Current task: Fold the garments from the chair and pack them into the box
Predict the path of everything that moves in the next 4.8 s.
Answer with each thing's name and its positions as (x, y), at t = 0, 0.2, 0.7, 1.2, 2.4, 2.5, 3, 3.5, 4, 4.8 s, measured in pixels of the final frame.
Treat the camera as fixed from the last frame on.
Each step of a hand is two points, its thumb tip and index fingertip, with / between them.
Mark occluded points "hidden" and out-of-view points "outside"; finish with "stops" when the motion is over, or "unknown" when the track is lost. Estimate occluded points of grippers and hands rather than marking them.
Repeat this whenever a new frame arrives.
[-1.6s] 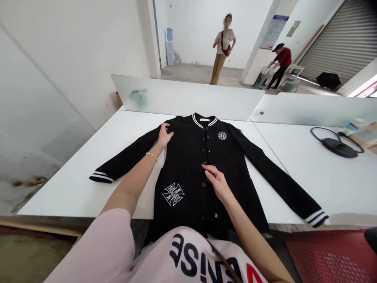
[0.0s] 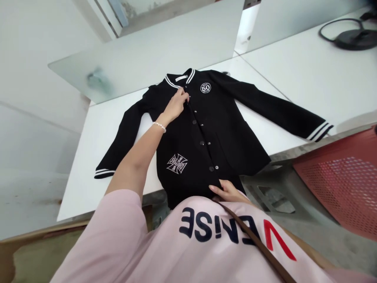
black varsity jacket: (197, 135) (199, 135) (201, 134) (201, 136) (201, 136) (202, 137) (203, 138) (205, 133) (205, 138) (204, 134)
left hand: (187, 103)/(189, 101) (189, 111)/(195, 106) (191, 110)/(196, 104) (195, 101)/(194, 97) (194, 101)/(195, 94) (203, 103)/(202, 94) (211, 114)/(212, 108) (212, 114)/(214, 108) (205, 128)/(208, 127) (186, 65)/(185, 51)

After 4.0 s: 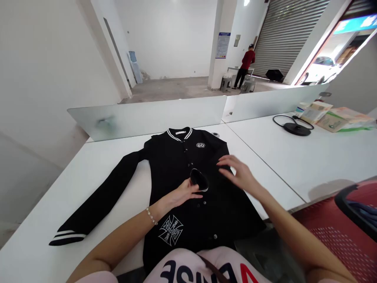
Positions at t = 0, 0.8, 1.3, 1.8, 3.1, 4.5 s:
black varsity jacket: (197, 191) (195, 183) (195, 186) (196, 186) (195, 185) (195, 182)
left hand: (201, 187)/(202, 183) (189, 137)/(189, 127) (152, 157)/(151, 151) (154, 153)/(153, 147) (134, 171)/(133, 173) (29, 229)/(36, 230)
right hand: (221, 169)/(217, 166) (222, 142)/(219, 141) (216, 135)/(210, 132) (208, 134)/(210, 135) (196, 147)/(195, 142) (171, 158)/(170, 152)

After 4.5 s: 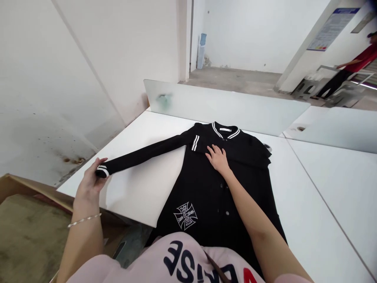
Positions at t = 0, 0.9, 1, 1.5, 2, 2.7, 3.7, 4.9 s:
left hand: (104, 158)/(107, 161) (100, 162)/(96, 161) (103, 162)/(100, 160) (126, 122)/(128, 122) (228, 176)/(233, 169) (207, 180)/(212, 175) (207, 151)/(209, 146) (202, 135)/(199, 129)
right hand: (207, 153)/(207, 147) (207, 152)/(207, 147) (207, 152)/(208, 147) (207, 149)/(208, 143) (245, 150)/(238, 150) (239, 174)/(242, 173) (245, 153)/(247, 149) (247, 143)/(252, 140)

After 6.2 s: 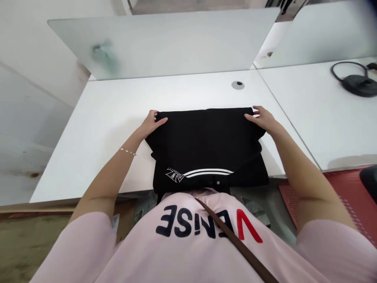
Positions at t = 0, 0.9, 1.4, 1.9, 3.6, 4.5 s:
black varsity jacket: (207, 149) (206, 136) (208, 133) (208, 129) (210, 139) (209, 140)
right hand: (244, 117)/(251, 108) (235, 94)/(246, 94) (236, 76)/(251, 71) (269, 120)/(278, 115) (255, 104)/(262, 106) (259, 138)/(261, 137)

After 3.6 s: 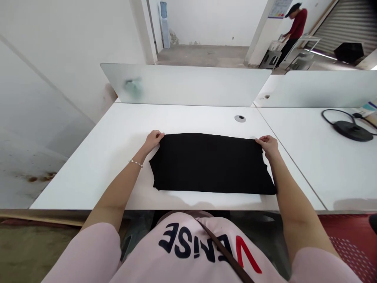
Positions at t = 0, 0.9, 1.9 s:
black varsity jacket: (212, 164) (212, 165) (186, 164)
left hand: (164, 133)/(160, 138) (171, 164)/(165, 156) (178, 169)/(173, 156)
right hand: (254, 137)/(261, 139) (259, 169)/(260, 168) (175, 206)/(164, 202)

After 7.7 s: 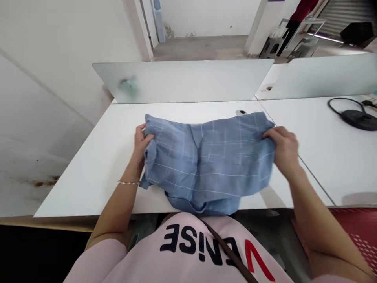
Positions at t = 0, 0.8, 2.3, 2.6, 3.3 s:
blue checked shirt: (206, 161) (205, 167) (206, 153) (207, 152) (215, 159)
right hand: (266, 141)/(257, 141) (263, 202)/(261, 190) unknown

